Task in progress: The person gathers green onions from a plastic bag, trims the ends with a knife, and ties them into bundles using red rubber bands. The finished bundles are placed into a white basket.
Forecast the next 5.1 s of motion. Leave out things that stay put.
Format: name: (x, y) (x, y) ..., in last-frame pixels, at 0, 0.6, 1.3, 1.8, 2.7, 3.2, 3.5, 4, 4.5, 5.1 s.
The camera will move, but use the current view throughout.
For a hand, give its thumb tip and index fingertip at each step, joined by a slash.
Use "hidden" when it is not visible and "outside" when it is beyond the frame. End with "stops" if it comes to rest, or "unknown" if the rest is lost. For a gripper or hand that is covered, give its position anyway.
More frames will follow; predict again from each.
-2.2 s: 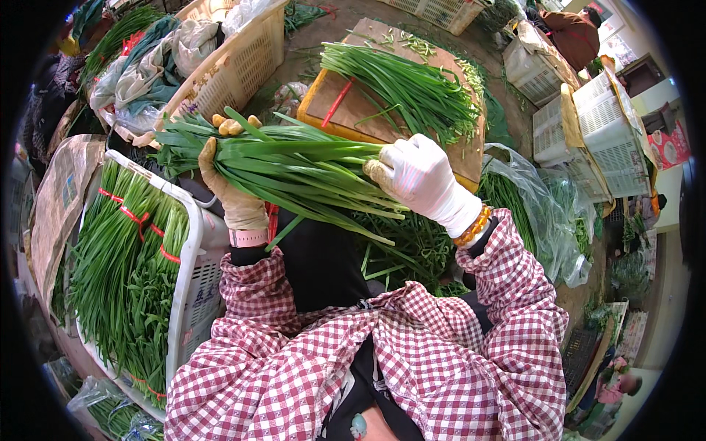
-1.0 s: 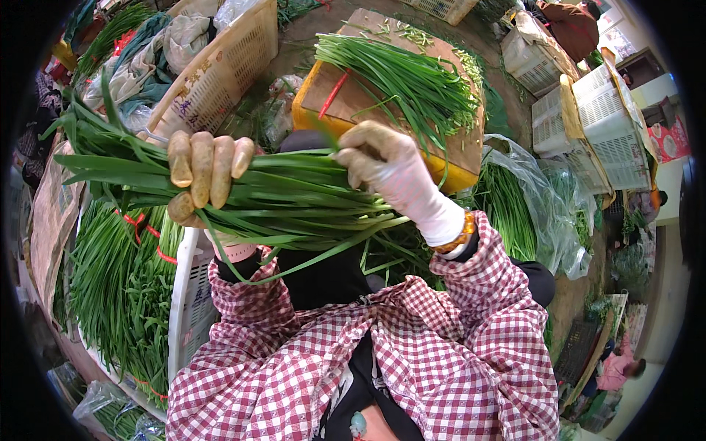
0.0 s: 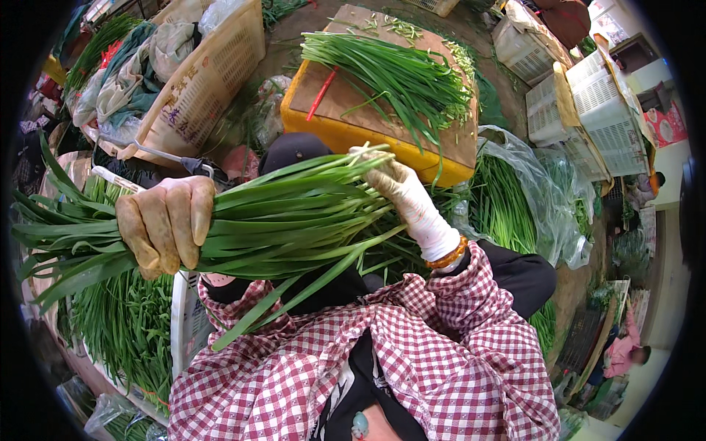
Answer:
bunch of green onions: (221, 226) (225, 211) (239, 194) (228, 200) (221, 208) (226, 206) (222, 206) (219, 205) (216, 219) (217, 220)
left hand: (150, 280)/(149, 270) (162, 243)/(136, 235) (160, 189)/(152, 174) (151, 213)/(141, 198) (157, 228)/(142, 211) (152, 219)/(137, 214) (156, 221)/(136, 213) (153, 221)/(137, 217) (152, 267)/(145, 252) (161, 257)/(146, 245)
right hand: (367, 174)/(355, 158) (435, 191)/(436, 187) (360, 195)/(345, 191) (432, 209)/(432, 205) (346, 213)/(348, 217) (424, 223)/(421, 210) (353, 226)/(350, 207) (418, 226)/(417, 217) (356, 226)/(365, 221) (347, 235)/(361, 223)

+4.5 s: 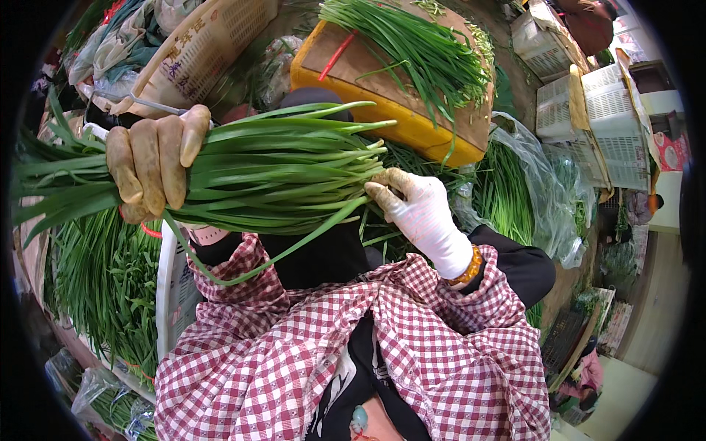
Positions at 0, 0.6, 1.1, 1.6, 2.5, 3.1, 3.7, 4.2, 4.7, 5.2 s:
bunch of green onions: (215, 174) (217, 173) (222, 175) (224, 160) (225, 164) (215, 172) (242, 87) (458, 85) (480, 95) (425, 36)
left hand: (137, 230)/(129, 212) (147, 217)/(130, 202) (160, 214)/(139, 208) (141, 178)/(130, 158) (136, 181)/(125, 167) (135, 209)/(119, 200) (232, 30)/(251, 13) (526, 75)/(510, 53) (464, 142)/(458, 79) (376, 10)/outside
right hand: (366, 194)/(375, 190) (355, 204)/(372, 192) (343, 196)/(350, 187) (388, 180)/(398, 180) (375, 188)/(380, 182) (355, 176)/(368, 160) (406, 173)/(419, 77) (469, 84)/(461, 66) (499, 86)/(490, 70) (413, 33)/(401, 30)

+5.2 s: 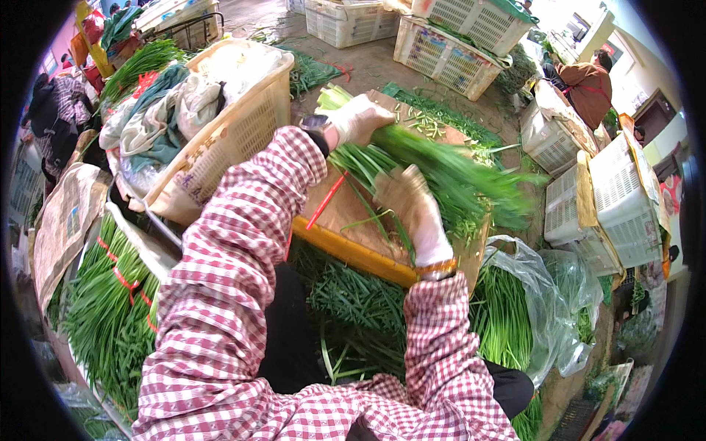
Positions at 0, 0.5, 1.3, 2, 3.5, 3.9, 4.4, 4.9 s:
bunch of green onions: (425, 160) (407, 180) (373, 159) stops
bunch of green onions: hidden hidden hidden (500, 330) (509, 325) (571, 321) (563, 313) (586, 283)
left hand: (370, 143)/(389, 125) (354, 149)/(378, 124) (339, 119)/(344, 105) (471, 362)/(489, 357) (473, 368)/(485, 355) (465, 356)/(478, 342) (476, 375)/(480, 369) (475, 311)/(496, 302)
right hand: (400, 177)/(391, 170) (355, 160)/(375, 138) (474, 359)/(500, 353) (494, 353)/(506, 342) (521, 362)/(537, 333) (548, 367)/(554, 355) (545, 357)/(539, 348) (566, 328)/(557, 308)

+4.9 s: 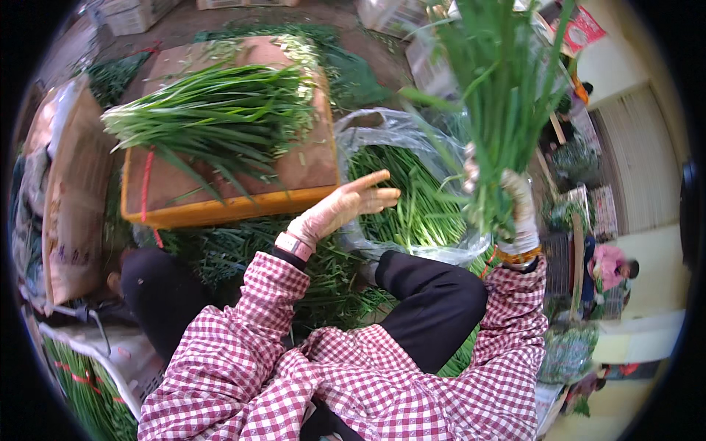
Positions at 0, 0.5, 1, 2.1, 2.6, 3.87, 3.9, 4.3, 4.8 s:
bunch of green onions: (496, 110) (213, 133) (161, 73) (42, 200) (48, 255) (72, 284) (71, 283) (83, 287) (86, 285)
left hand: (366, 201)/(392, 179) (186, 115)/(246, 77) (161, 60)/(152, 53) (24, 180)/(26, 158) unknown
right hand: (497, 172)/(471, 154) (297, 259)/(264, 228) (220, 138)/(227, 87) (210, 200)/(207, 147) (311, 263)/(312, 229) (198, 247)/(178, 242) (195, 251)/(176, 246) (216, 272)/(205, 263) (194, 283)/(190, 280)

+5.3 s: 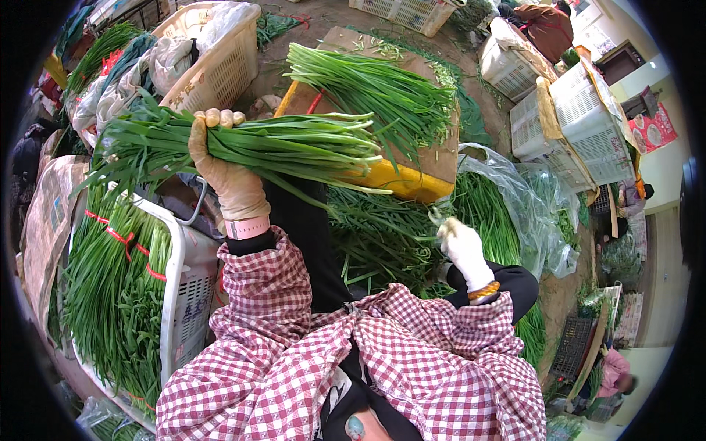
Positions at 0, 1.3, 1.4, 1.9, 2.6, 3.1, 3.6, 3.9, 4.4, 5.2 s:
bunch of green onions: (243, 143) (230, 160) (234, 156) (266, 174) (290, 165) (290, 165) (305, 173) (313, 173) (319, 173) (329, 181)
left hand: (196, 124)/(204, 121) (181, 147)/(185, 139) (192, 139)/(198, 131) (234, 221)/(252, 200) (293, 200)/(288, 165) (296, 207)/(284, 175) (304, 203)/(290, 172) (311, 206)/(304, 173) (313, 206)/(310, 172) (315, 209)/(306, 165)
right hand: (437, 230)/(437, 225) (416, 187)/(427, 171) (387, 204)/(405, 154) (285, 159)/(285, 152) (393, 156)/(412, 128) (441, 144)/(436, 139) (366, 141)/(382, 114) (372, 149)/(388, 124) (446, 118)/(445, 104) (364, 164)/(358, 164)

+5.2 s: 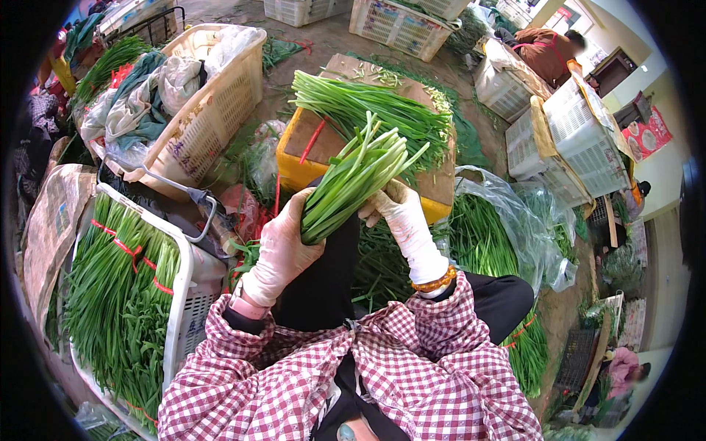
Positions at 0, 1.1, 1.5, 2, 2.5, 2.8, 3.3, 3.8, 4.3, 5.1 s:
bunch of green onions: (333, 204) (329, 195) (333, 202) (329, 205) (334, 204) (338, 203) (339, 199) (341, 194) stops
left hand: (320, 230)/(312, 189) (330, 228)/(317, 195) (329, 226)/(320, 194) (323, 203)/(338, 171) (332, 202)/(351, 165) (338, 200)/(354, 166) (341, 200)/(360, 163) (353, 191)/(369, 160) (351, 190)/(375, 162) (346, 186)/(371, 156)
right hand: (366, 188)/(360, 187) (409, 169)/(395, 155) (393, 169)/(387, 152) (421, 185)/(441, 161) (469, 182)/(464, 180) (429, 186)/(443, 176) (415, 186)/(430, 166) (415, 179)/(430, 167) (422, 181)/(426, 167) (425, 192)/(431, 182)

